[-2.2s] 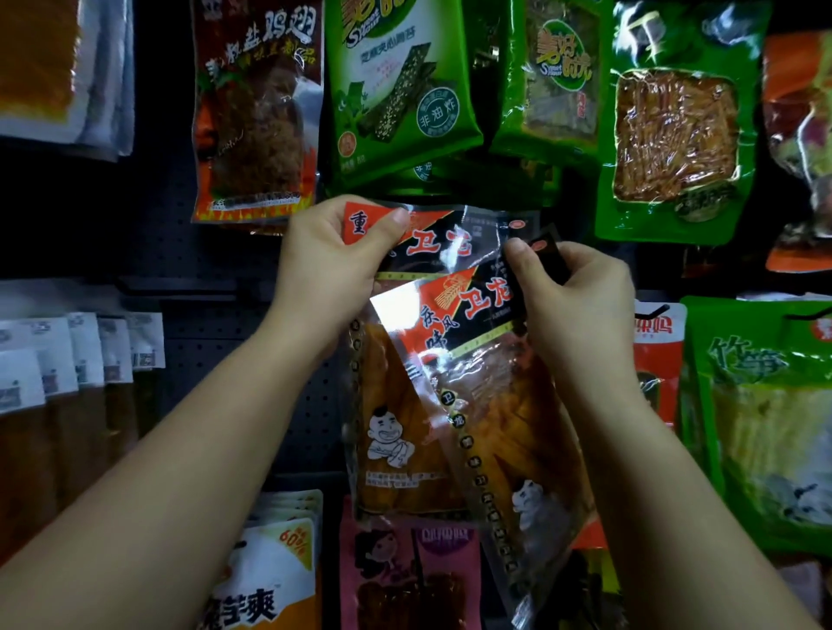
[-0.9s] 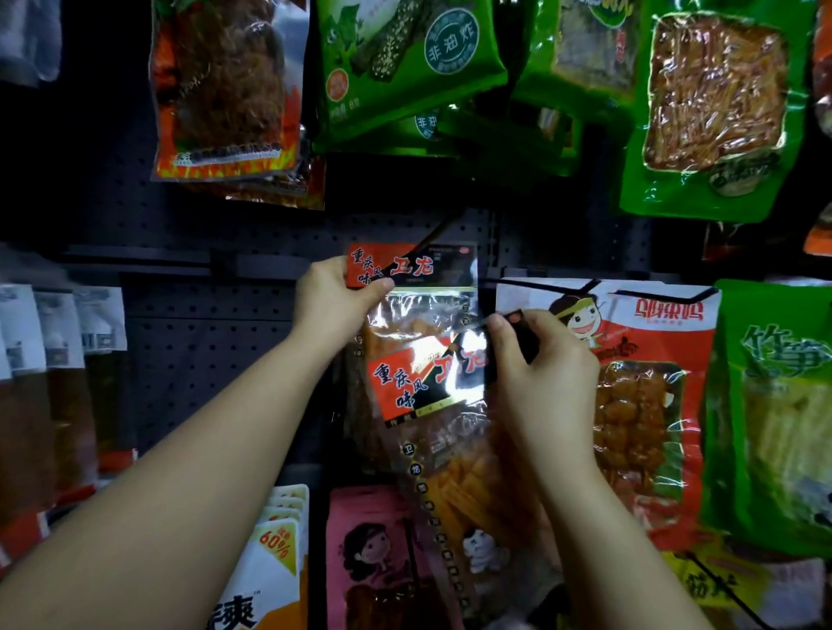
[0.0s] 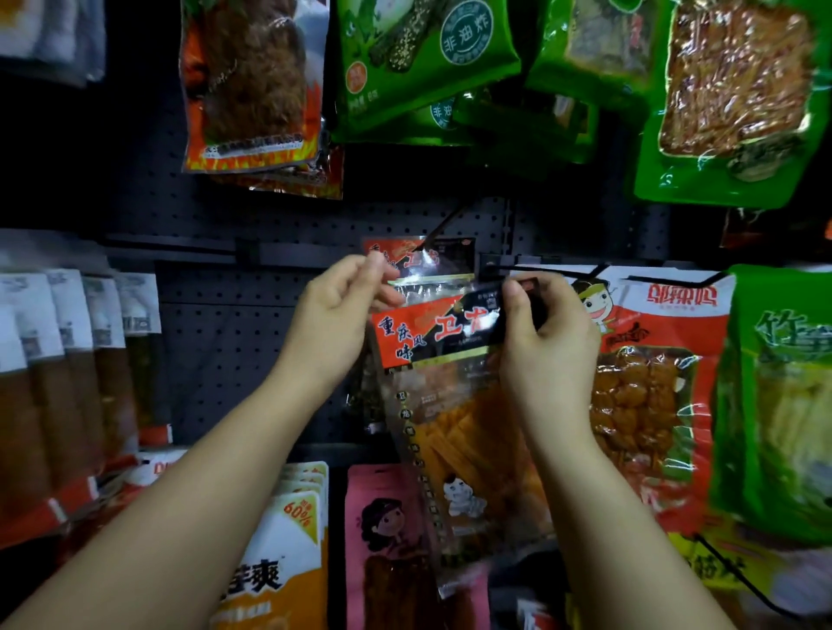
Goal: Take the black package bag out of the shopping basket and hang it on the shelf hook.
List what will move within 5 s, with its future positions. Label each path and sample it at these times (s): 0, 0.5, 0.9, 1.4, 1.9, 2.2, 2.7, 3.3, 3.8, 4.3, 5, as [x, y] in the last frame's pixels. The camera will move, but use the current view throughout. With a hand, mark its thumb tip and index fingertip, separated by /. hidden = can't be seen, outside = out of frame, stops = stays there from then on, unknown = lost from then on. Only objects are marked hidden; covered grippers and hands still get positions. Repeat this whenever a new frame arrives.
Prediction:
black and red snack bag: [468, 429] [468, 369] [470, 342] [445, 346] [424, 339] [419, 338] [414, 338] [407, 420] stops
left hand: [383, 251]/[403, 274] [424, 223]/[411, 187] [440, 173]/[418, 134] [413, 229]/[393, 192] [386, 321]/[359, 264] [383, 328]/[362, 273] [386, 371]/[359, 320] outside outside outside outside
right hand: [513, 277]/[501, 284] [559, 193]/[545, 190] [560, 152]/[548, 158] [484, 283]/[550, 215] [445, 342]/[474, 284] [440, 344]/[466, 295] [422, 384]/[467, 332] outside/[503, 618] outside outside outside

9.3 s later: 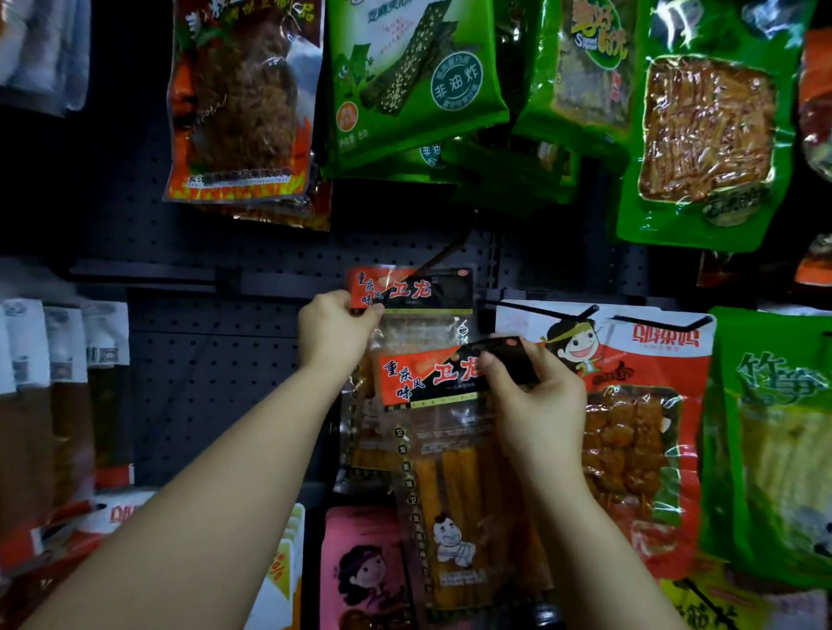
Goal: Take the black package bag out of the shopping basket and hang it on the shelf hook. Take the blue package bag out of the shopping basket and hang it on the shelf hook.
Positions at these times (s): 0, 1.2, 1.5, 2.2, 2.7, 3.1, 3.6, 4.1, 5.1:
black and red snack bag: [474, 483] [448, 391] [428, 414] [408, 385] [405, 373] stops
left hand: [379, 302]/[364, 317] [420, 218]/[415, 197] [402, 254]/[395, 233] [367, 361]/[349, 314] [377, 430]/[340, 367] [356, 473]/[326, 411] outside outside outside
right hand: [484, 353]/[488, 347] [533, 209]/[549, 200] [503, 251]/[517, 237] [437, 370]/[464, 319] [429, 434]/[468, 385] [438, 481]/[479, 423] outside unknown

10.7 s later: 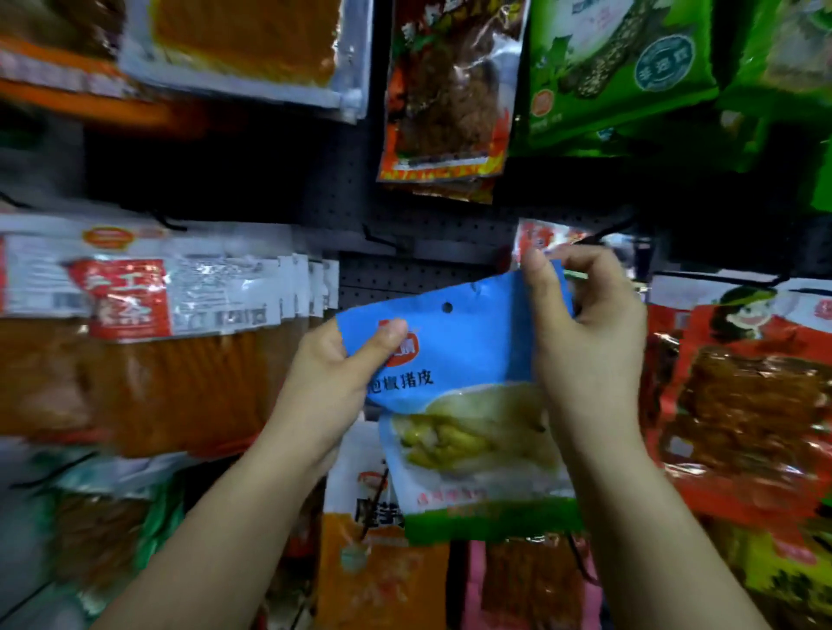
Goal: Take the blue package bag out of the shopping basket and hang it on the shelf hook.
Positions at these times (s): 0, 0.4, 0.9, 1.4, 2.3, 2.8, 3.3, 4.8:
blue snack bag: [468, 409] [343, 369] [344, 329] [363, 334] [399, 317] [399, 316] [386, 335] hidden
left hand: [405, 325]/[413, 320] [312, 243]/[318, 252] [318, 205]/[318, 220] [345, 236]/[343, 250] [387, 281]/[373, 278] [383, 302]/[359, 274] [373, 457]/[372, 435] outside
right hand: [528, 252]/[536, 278] [404, 231]/[410, 252] [403, 202]/[411, 225] [412, 283]/[424, 282] [444, 287]/[437, 305] [432, 321]/[441, 320] [457, 486]/[458, 470] outside

